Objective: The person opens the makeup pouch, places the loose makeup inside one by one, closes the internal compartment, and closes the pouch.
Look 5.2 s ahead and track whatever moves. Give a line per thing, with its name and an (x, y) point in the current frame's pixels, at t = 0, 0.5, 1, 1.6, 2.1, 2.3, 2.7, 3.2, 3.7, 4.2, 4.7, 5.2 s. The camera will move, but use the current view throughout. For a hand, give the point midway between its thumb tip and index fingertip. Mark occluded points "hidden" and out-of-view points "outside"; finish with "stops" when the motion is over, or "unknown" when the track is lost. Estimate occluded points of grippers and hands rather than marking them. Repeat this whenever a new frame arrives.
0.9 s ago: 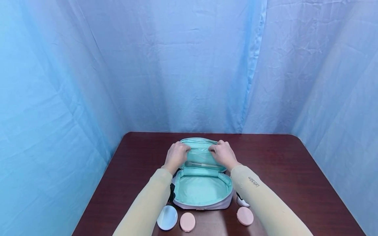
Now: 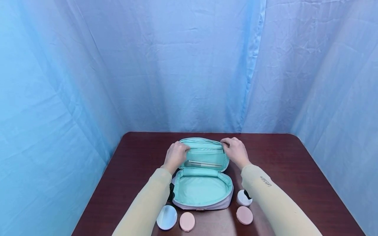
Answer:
left hand: (190, 149) (190, 148) (189, 149) (179, 157) (177, 182) (177, 183) (178, 184) (178, 183) (180, 183) (180, 184) stops
right hand: (222, 143) (226, 145) (227, 153) (226, 149) (226, 152) (225, 154) (225, 160) (233, 172) (245, 193) (247, 202) (243, 200) (242, 198)

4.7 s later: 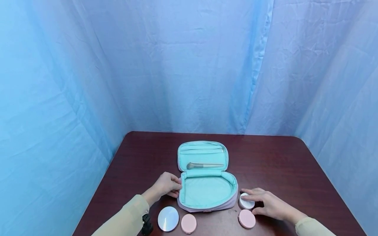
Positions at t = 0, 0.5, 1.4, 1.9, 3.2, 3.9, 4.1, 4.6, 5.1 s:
small white round jar: (247, 201) (246, 201) (247, 187) (240, 177) (209, 179) (201, 183) stops
right hand: (246, 204) (245, 201) (247, 188) (240, 179) (208, 181) (200, 184) (199, 185) (199, 186) (200, 188)

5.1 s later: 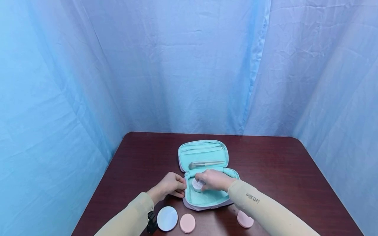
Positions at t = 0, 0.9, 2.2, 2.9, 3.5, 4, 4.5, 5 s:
pink round compact: (245, 219) (245, 219) (245, 219) (245, 219) (245, 219) (245, 218) (244, 217) (243, 211)
right hand: (200, 187) (206, 186) (240, 189) (245, 200) (244, 213) (242, 220) (241, 218) (241, 213)

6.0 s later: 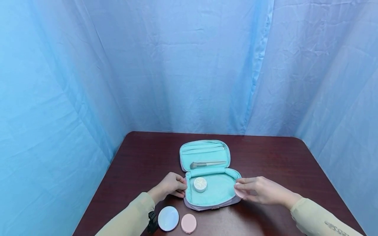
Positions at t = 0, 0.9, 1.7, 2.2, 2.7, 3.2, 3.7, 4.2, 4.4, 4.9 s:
pink round compact: (242, 190) (231, 186) (220, 183) (218, 182) stops
right hand: (240, 191) (228, 187) (216, 184) (214, 183) (212, 186) (212, 185) (218, 182) (227, 173) (231, 171) (238, 174)

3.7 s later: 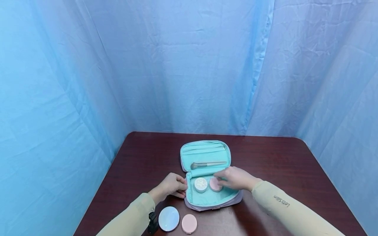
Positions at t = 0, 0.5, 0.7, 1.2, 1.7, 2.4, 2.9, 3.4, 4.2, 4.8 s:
iridescent silver-blue round compact: (169, 219) (169, 219) (169, 219) (169, 219) (169, 219) (169, 219) (169, 219) (169, 219) (168, 213) (177, 197)
left hand: (188, 188) (188, 188) (188, 187) (188, 187) (186, 189) (176, 207) (173, 223) (172, 223) (172, 215) (180, 200)
right hand: (219, 182) (228, 173) (231, 171) (238, 175) stops

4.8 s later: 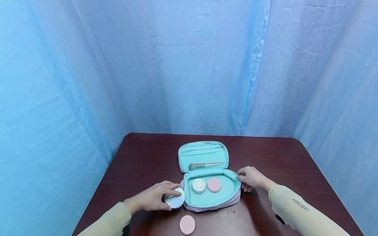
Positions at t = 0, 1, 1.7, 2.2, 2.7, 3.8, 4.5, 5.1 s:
iridescent silver-blue round compact: (175, 198) (192, 193) (195, 195) (200, 199) (206, 200) (198, 199) stops
left hand: (178, 201) (195, 196) (198, 199) (202, 201) (209, 202) (199, 201) (194, 210) (185, 223)

